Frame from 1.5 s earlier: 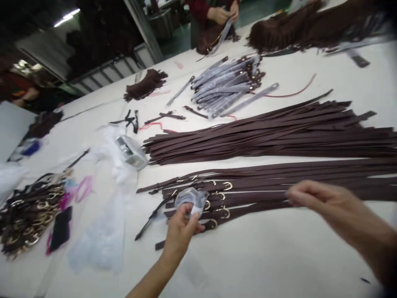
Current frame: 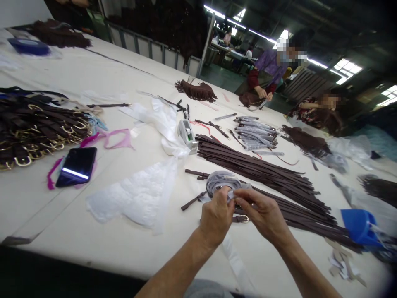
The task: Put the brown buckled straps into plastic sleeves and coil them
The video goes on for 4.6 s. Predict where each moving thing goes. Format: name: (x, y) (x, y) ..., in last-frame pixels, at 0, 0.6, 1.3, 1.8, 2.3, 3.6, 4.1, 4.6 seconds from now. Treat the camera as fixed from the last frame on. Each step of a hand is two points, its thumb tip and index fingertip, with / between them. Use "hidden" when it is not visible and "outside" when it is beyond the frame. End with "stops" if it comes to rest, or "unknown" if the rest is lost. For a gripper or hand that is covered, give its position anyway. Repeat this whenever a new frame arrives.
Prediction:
coiled brown strap in a plastic sleeve: (223, 184) (218, 184) (219, 184) (222, 186) (234, 196) (278, 198) hidden hidden
left hand: (231, 201)/(230, 189) (227, 202)/(232, 193) (227, 202)/(231, 196) (229, 204)/(232, 199) (229, 198)/(225, 196) (263, 201)/(248, 196) unknown
right hand: (239, 199)/(234, 194) (234, 199)/(232, 186) (233, 196)/(238, 179) (234, 199)/(241, 177) (239, 200)/(241, 178) (285, 202)/(273, 202) unknown

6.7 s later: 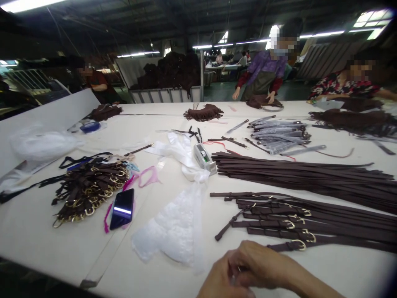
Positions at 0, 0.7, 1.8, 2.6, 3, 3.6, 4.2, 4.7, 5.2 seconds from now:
brown strap with a gold buckle: (335, 240) (335, 240) (243, 238) (278, 228) (286, 245) (300, 252) (298, 260) (302, 263) (280, 278)
long translucent plastic sleeve: hidden (213, 244) (215, 275) (209, 288) outside outside outside outside outside
left hand: (246, 297)/(240, 264) (216, 226)/(216, 227) (215, 244)/(213, 247) (220, 256)/(218, 260) (229, 272)/(233, 277) (234, 279)/(239, 285) (240, 286)/(246, 296) (239, 283)/(246, 294) (258, 292)/outside
right hand: (242, 274)/(238, 272) (214, 221)/(220, 228) (245, 235)/(235, 217) (280, 247)/(265, 232) (295, 265)/(277, 249) (308, 275)/(287, 258) (304, 278)/(284, 263) (307, 280)/(287, 265) outside/(268, 289)

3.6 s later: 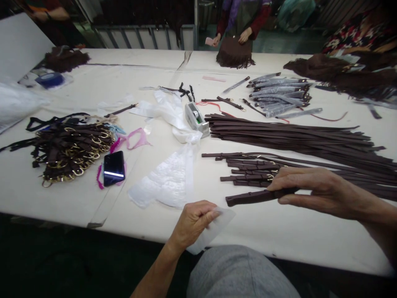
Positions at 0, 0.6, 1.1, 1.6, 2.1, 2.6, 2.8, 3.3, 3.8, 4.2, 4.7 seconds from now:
brown strap with a gold buckle: (273, 195) (270, 200) (272, 202) (255, 212) (256, 209) (251, 213) (257, 211) (249, 213) (246, 209) (240, 210) (241, 212)
long translucent plastic sleeve: (212, 228) (218, 231) (213, 230) (238, 227) (237, 221) (237, 222) (236, 222) (236, 220) (230, 219) stops
left hand: (219, 212)/(223, 216) (224, 217)/(227, 223) (223, 215)/(227, 222) (238, 219)/(240, 230) (236, 218)/(239, 225) (237, 215)/(238, 228) (234, 216)/(239, 219) (242, 227)/(241, 213) (239, 224)/(235, 216) (229, 213)/(232, 213) (230, 209)/(234, 214)
right hand: (284, 204)/(269, 194) (280, 207)/(264, 198) (281, 208)/(267, 200) (259, 223)/(247, 217) (258, 219)/(251, 212) (252, 227)/(247, 211) (260, 222)/(256, 213) (250, 222)/(249, 217) (251, 215)/(249, 208) (246, 212)/(246, 208) (244, 216)/(241, 207)

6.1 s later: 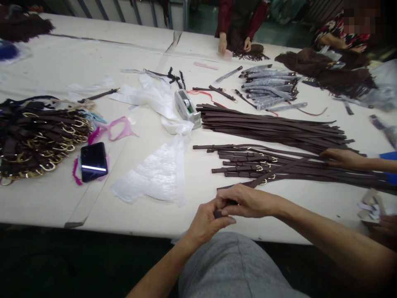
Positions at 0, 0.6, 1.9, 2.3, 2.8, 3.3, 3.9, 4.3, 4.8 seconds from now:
brown strap with a gold buckle: (248, 186) (205, 204) (224, 188) (211, 186) (202, 199) (191, 194) (185, 224) (230, 224) hidden
long translucent plastic sleeve: (217, 214) hidden (189, 236) (189, 235) (193, 221) (190, 207) (185, 224) (230, 224) hidden
left hand: (235, 221)/(230, 212) (214, 216)/(210, 201) (225, 205)/(216, 203) (225, 193)/(217, 180) (204, 188)/(206, 187) (190, 185)/(189, 178) (150, 141)/(150, 133) unknown
right hand: (231, 211)/(227, 209) (219, 200)/(220, 198) (232, 188)/(231, 189) (215, 185)/(210, 188) (211, 179)/(206, 178) (192, 191)/(190, 172) (175, 168)/(172, 157) (160, 142)/(134, 64) unknown

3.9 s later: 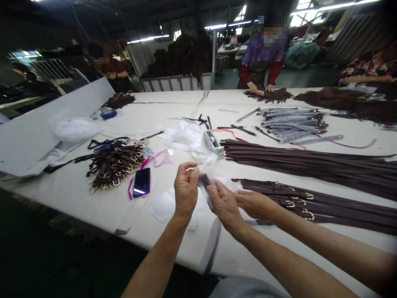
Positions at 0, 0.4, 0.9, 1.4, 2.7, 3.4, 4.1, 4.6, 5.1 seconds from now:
brown strap with a gold buckle: (214, 228) (239, 210) (227, 147) (303, 112) (273, 163) (254, 194) (237, 180) (251, 183) (230, 186)
long translucent plastic sleeve: (214, 228) (239, 210) (227, 147) (303, 112) (273, 163) (254, 194) (237, 180) (251, 183) (230, 186)
left hand: (196, 168)/(195, 163) (213, 170)/(210, 183) unknown
right hand: (208, 187)/(204, 180) (208, 169)/(198, 138) (209, 118)/(203, 112) unknown

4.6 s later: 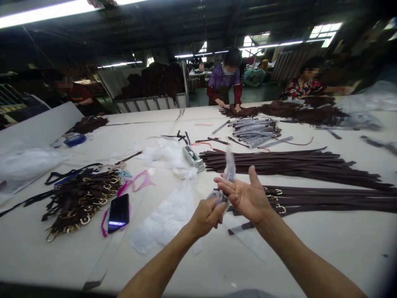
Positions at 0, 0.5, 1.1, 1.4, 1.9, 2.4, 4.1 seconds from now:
brown strap with a gold buckle: (222, 192) (204, 199) (203, 195) (204, 200) (213, 213) (214, 228) hidden
long translucent plastic sleeve: (222, 192) (204, 199) (203, 195) (204, 200) (213, 213) (214, 228) hidden
left hand: (224, 202)/(225, 214) (198, 188)/(207, 206) (189, 179)/(203, 185) (203, 187)/(210, 191) (220, 228)/(219, 222) (227, 241)/(226, 237) unknown
right hand: (248, 167)/(226, 174) (218, 196)/(215, 176) (209, 217)/(206, 222) (213, 222)/(212, 218) (222, 216)/(221, 216) (226, 240)/(219, 231) (199, 154)/(200, 156)

